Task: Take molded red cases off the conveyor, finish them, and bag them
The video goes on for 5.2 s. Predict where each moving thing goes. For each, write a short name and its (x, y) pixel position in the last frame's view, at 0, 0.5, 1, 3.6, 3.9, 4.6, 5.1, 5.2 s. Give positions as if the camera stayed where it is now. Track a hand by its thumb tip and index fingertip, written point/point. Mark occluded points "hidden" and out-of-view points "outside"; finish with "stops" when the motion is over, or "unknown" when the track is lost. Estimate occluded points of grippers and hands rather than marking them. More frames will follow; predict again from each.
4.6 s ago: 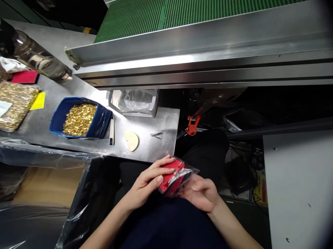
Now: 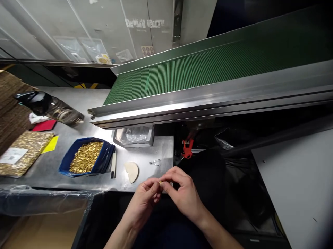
small brass inserts: (160, 183) (161, 185) (165, 185) hidden hidden (191, 167) stops
left hand: (159, 181)/(163, 184) (160, 183)/(165, 183) (166, 185)/(167, 182) unknown
right hand: (163, 183)/(159, 183) (169, 186)/(168, 185) (170, 186)/(167, 187) (241, 161)/(239, 162) (193, 162)/(190, 165) (191, 167)/(188, 168) stops

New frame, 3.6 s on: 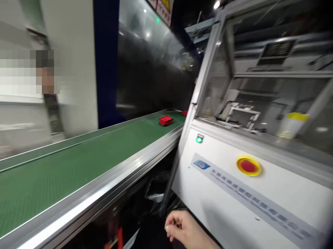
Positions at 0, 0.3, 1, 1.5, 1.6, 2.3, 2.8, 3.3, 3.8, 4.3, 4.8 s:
right hand: (165, 231)/(166, 232) outside outside outside outside outside outside outside outside outside outside

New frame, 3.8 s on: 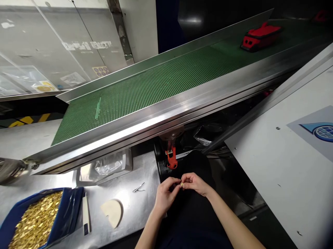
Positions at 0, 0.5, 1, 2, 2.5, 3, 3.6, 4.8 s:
small brass inserts: (182, 184) (181, 185) hidden hidden hidden (168, 233) outside outside
left hand: (180, 185)/(181, 183) (180, 185)/(181, 183) (180, 185)/(181, 183) (179, 184)/(182, 181) (175, 197)/(178, 191) (169, 245)/(171, 233) outside/(167, 246) outside/(176, 245)
right hand: (182, 188)/(182, 185) (182, 184)/(180, 185) (181, 183)/(179, 184) (180, 185)/(178, 185) (177, 193)/(174, 194) (170, 242)/(170, 228) outside outside

